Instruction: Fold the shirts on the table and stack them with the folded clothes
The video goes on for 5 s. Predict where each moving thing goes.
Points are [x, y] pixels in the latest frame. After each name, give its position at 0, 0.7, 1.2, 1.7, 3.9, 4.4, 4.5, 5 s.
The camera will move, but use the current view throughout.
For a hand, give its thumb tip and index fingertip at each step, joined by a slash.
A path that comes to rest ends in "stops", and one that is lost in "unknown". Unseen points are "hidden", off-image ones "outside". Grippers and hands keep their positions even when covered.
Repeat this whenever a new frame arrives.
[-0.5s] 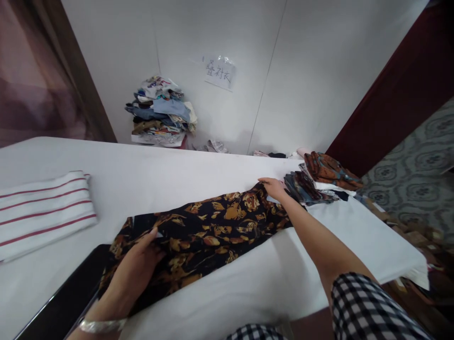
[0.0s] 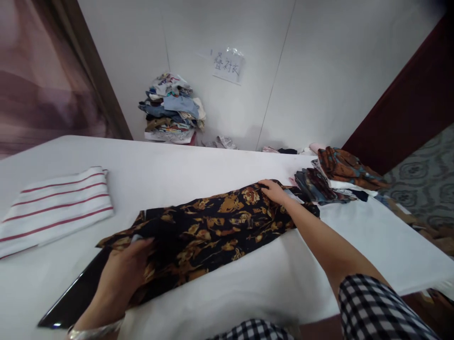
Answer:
black and gold floral shirt: [216, 231] [223, 230] [228, 229] [226, 227] [230, 227] [245, 225] [245, 225] [264, 221]
right hand: [263, 188]/[257, 182] [248, 228]/[242, 225] [262, 230]/[256, 234] [257, 239]/[247, 237] [241, 221]/[241, 207] [241, 221]/[241, 208] [241, 222]/[241, 208] [254, 213]/[249, 202]

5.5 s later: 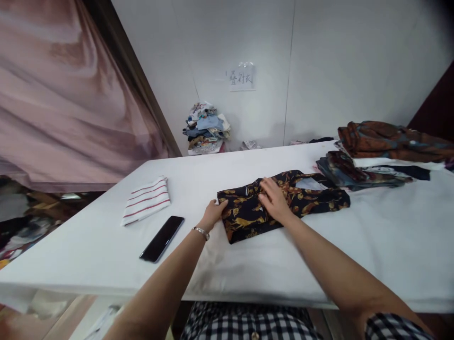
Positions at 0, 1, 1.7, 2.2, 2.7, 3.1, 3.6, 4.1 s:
black and gold floral shirt: [282, 201] [249, 209] [264, 206] [264, 207] [264, 205] [258, 181] [240, 223] [243, 225]
left hand: [228, 200]/[218, 199] [209, 196]/[201, 191] [247, 214]/[248, 206] [252, 207]/[252, 198] [261, 186]/[258, 175] [252, 162]/[249, 150] [216, 243]/[214, 216] [221, 204]/[219, 204]
right hand: [260, 196]/[258, 184] [251, 207]/[246, 199] [264, 207]/[254, 194] [278, 207]/[274, 199] [271, 211]/[271, 217] [274, 187]/[276, 183] [272, 242]/[265, 240] [264, 211]/[269, 200]

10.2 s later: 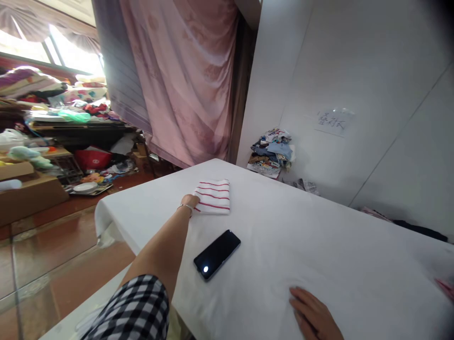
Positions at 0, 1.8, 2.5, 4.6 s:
white shirt with red stripes: [214, 196] [318, 272] [336, 276] [317, 270]
left hand: [202, 196]/[198, 197] [319, 275]/[316, 274] outside [276, 238]/[268, 228]
right hand: [297, 319]/[290, 302] [372, 291]/[371, 275] unknown

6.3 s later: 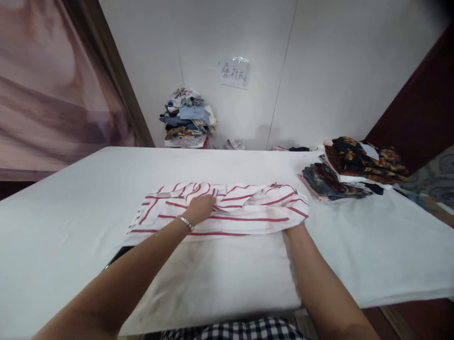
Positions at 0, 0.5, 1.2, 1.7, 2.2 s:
white shirt with red stripes: [223, 211] [227, 202] [216, 204] [213, 214] [235, 218]
left hand: [216, 210]/[218, 207] [219, 151]/[217, 146] [204, 211]/[203, 216] [219, 266]/[220, 275] [214, 234]/[219, 216]

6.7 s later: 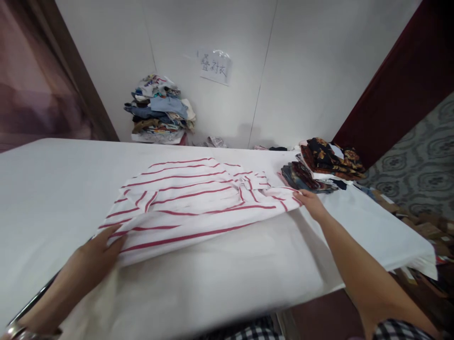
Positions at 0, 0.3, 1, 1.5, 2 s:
white shirt with red stripes: [199, 201] [200, 216] [205, 213] [197, 213] [198, 208]
left hand: [122, 243]/[128, 234] [118, 277]/[134, 262] [141, 221]/[139, 226] [169, 237]/[169, 222] [222, 203]/[221, 196]
right hand: [292, 194]/[292, 197] [301, 215]/[299, 214] [273, 187]/[272, 187] [268, 190]/[273, 184] [260, 217]/[261, 204]

